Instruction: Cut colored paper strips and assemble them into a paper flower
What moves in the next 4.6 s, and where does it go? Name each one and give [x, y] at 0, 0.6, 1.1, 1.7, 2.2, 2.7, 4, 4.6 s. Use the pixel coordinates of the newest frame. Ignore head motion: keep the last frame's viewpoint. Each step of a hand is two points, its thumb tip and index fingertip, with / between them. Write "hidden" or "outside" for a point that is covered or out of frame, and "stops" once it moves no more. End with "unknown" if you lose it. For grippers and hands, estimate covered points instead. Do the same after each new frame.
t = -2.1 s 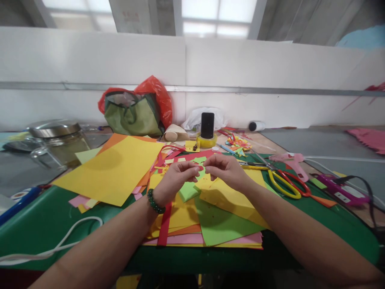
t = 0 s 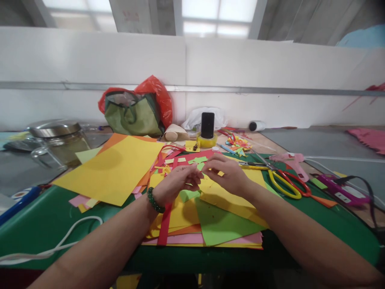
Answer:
yellow-handled scissors: [272, 173] [272, 173] [272, 173] [272, 173] [272, 173] [272, 173] [297, 221] [254, 237]
tiny red and yellow paper piece: [200, 172] [202, 168] [203, 168] [202, 170] [200, 169] [208, 175] [206, 177] [208, 178]
left hand: [204, 164]/[201, 177] [208, 170]/[204, 175] [207, 170]/[201, 172] [208, 172]/[201, 173] [204, 168]/[196, 172] [211, 175]/[202, 173] [210, 178]/[203, 175] [211, 178]/[207, 181]
right hand: [204, 170]/[202, 175] [203, 170]/[204, 171] [202, 171]/[203, 171] [200, 172]/[205, 175] [228, 161]/[226, 160] [289, 187]/[290, 191] [272, 238]/[262, 193] [248, 259]/[233, 212]

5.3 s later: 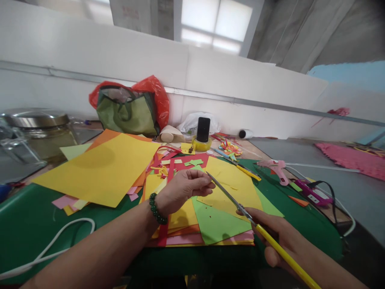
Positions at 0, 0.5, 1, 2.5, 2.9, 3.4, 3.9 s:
yellow-handled scissors: [258, 227] [259, 228] [264, 230] [267, 234] [267, 234] [267, 236] [268, 238]
tiny red and yellow paper piece: [211, 180] [211, 181] [211, 183] [212, 187] [212, 188] [211, 189] [210, 190]
left hand: [216, 179]/[209, 182] [216, 181]/[209, 182] [217, 185]/[209, 187] [217, 189]/[210, 191] [217, 190]/[210, 191] [217, 192]/[209, 194] [215, 196]/[209, 196]
right hand: [253, 253]/[232, 212] [254, 253]/[234, 215] [267, 258]/[239, 216] [292, 287]/[234, 218] outside/[235, 216] outside/[236, 218] outside/[241, 220]

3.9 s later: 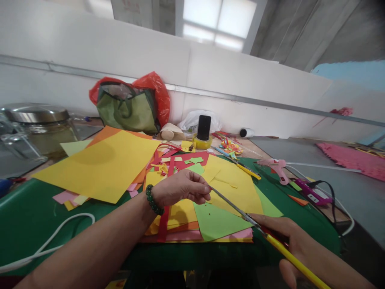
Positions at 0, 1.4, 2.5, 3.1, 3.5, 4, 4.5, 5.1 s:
yellow-handled scissors: [267, 236] [270, 239] [257, 178] [262, 176] stops
tiny red and yellow paper piece: [210, 188] [210, 191] [206, 172] [203, 167] stops
left hand: [215, 193]/[208, 193] [215, 196]/[208, 195] [208, 173]/[202, 173] [205, 169]/[201, 170] stops
right hand: outside/[240, 218] [278, 284]/[240, 223] [263, 181]/[265, 181] [204, 168]/[203, 167] stops

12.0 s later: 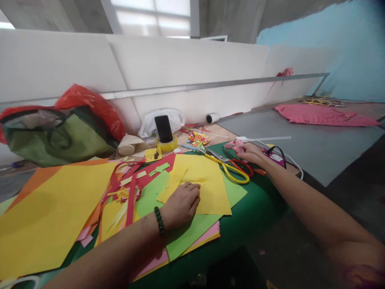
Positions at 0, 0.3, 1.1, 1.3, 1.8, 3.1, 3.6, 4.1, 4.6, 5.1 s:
pink hot glue gun: [239, 146] [263, 131] [222, 171] [221, 171] [220, 172] [233, 148] [233, 142] [232, 145] stops
tiny red and yellow paper piece: hidden hidden hidden hidden hidden hidden hidden [192, 183] [192, 179] [202, 177]
left hand: [201, 197]/[200, 203] [200, 198]/[200, 203] [199, 196]/[199, 203] [200, 196]/[199, 204] [199, 196]/[198, 204] [199, 197]/[198, 205] [198, 198]/[198, 204] [196, 182]/[193, 188] [194, 181]/[195, 182] [195, 191]/[202, 186]
right hand: [237, 153]/[239, 153] [255, 143]/[258, 146] [220, 179]/[231, 182] [219, 179]/[230, 183] [220, 178]/[228, 183] [224, 159]/[238, 165] [227, 144]/[234, 151] [209, 169]/[211, 174] [193, 179]/[196, 180] [205, 177]/[203, 181]

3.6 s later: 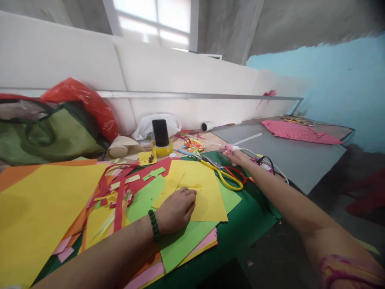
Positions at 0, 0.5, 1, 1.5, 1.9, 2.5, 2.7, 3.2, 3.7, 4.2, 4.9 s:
tiny red and yellow paper piece: hidden [191, 188] [191, 183] [199, 183] [198, 188] stops
left hand: [196, 203]/[195, 210] [195, 187]/[191, 193] [192, 185]/[193, 187] [192, 196]/[199, 192] [193, 198]/[197, 200] [192, 198]/[196, 200] [193, 199]/[196, 201] [193, 199]/[196, 200] [193, 199]/[195, 200] stops
right hand: [223, 151]/[229, 158] [209, 174]/[210, 179] [191, 184]/[194, 185] [202, 183]/[199, 186] [202, 187]/[201, 190] [205, 188]/[199, 191] [204, 187]/[198, 191] [204, 188]/[197, 191] [207, 184]/[199, 187] [203, 188]/[197, 192] [204, 190]/[199, 195]

